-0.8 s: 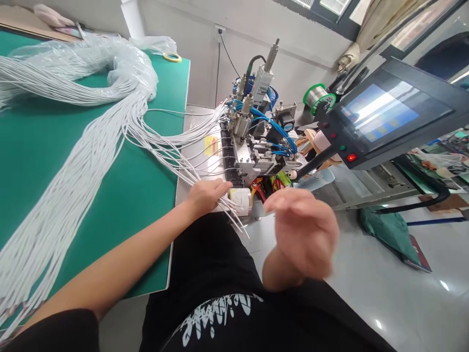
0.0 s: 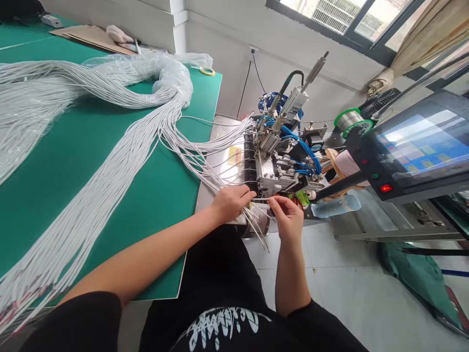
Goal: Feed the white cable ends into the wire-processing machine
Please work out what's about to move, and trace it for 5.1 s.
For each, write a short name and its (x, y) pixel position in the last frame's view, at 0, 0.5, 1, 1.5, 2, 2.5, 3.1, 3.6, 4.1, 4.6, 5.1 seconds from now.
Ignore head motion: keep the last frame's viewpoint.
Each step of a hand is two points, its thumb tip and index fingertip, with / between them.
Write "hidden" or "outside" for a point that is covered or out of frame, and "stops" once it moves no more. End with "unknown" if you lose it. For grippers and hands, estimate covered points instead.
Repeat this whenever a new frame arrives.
white cable: hidden hidden hidden hidden hidden hidden (259, 207) (261, 202) (258, 197) stops
right hand: (271, 200)/(270, 200) (270, 192)/(267, 192) (266, 197)/(266, 199) (265, 194)/(267, 201) (266, 194)/(266, 199) (265, 194)/(267, 199) (274, 209)/(271, 211) (274, 204)/(273, 204) (272, 195)/(268, 193) (266, 196)/(266, 198) (265, 194)/(266, 199)

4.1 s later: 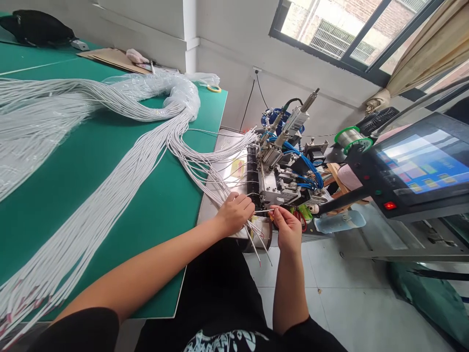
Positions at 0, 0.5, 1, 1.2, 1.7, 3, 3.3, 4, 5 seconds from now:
white cable: hidden hidden hidden hidden (262, 219) (266, 212) (264, 210) (262, 208) hidden
left hand: (252, 209)/(249, 212) (246, 210)/(255, 209) (244, 211)/(252, 209) (244, 213)/(250, 210) (246, 210)/(252, 202) (259, 211)/(256, 213) (255, 208)/(257, 210) stops
right hand: (275, 210)/(271, 207) (269, 210)/(268, 212) (268, 208)/(269, 213) (268, 209)/(268, 213) (275, 219)/(273, 220) (276, 210)/(274, 213) (275, 208)/(273, 210) (270, 208)/(271, 213) (274, 216)/(273, 219)

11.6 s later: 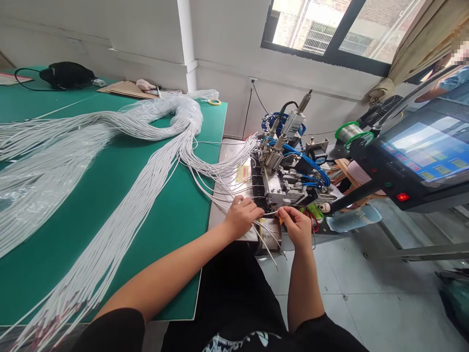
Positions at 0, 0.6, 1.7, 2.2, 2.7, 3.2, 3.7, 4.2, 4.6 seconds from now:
white cable: hidden hidden (264, 228) (270, 214) (267, 209) (265, 211) hidden hidden hidden
white cable: hidden hidden hidden hidden hidden (272, 224) (275, 220) (273, 215) (269, 212)
left hand: (258, 211)/(261, 213) (254, 211)/(264, 210) (256, 210)/(261, 203) (260, 215)/(263, 214) (252, 212)/(262, 210) (251, 215)/(259, 212) (252, 216)/(259, 211) (265, 219)/(266, 214) (262, 213)/(256, 215)
right hand: (280, 210)/(276, 213) (276, 210)/(277, 216) (277, 235)/(276, 236) (281, 210)/(280, 214) (275, 210)/(277, 216) (277, 212)/(277, 219) (300, 235)/(301, 231) (287, 212)/(284, 210) (281, 209)/(276, 206)

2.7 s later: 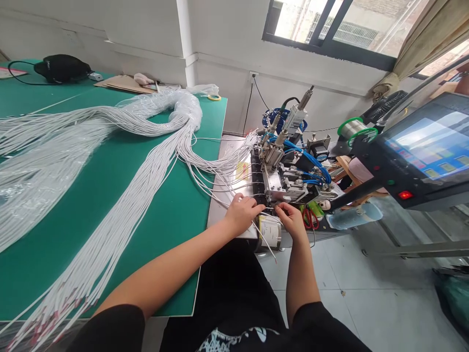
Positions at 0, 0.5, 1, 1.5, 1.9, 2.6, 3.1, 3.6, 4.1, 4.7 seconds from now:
white cable: hidden (272, 222) (276, 218) (273, 213) (269, 210) (267, 207) (267, 209) hidden hidden hidden
white cable: hidden hidden (262, 237) (263, 238) (262, 238) (262, 236) (264, 237) (264, 239) (272, 218) (272, 211)
left hand: (252, 210)/(263, 207) (251, 213)/(259, 210) (252, 214)/(259, 209) (265, 217)/(266, 212) (262, 211)/(256, 213) (252, 210)/(262, 207) (254, 211)/(261, 209) (256, 212)/(263, 207) (262, 216)/(269, 207) (264, 213)/(262, 213)
right hand: (275, 208)/(277, 214) (277, 209)/(277, 217) (300, 234)/(301, 229) (287, 210)/(285, 207) (282, 207)/(276, 204) (274, 206)/(276, 214) (275, 208)/(277, 214) (266, 242)/(259, 231) (290, 215)/(285, 211) (288, 208)/(284, 205)

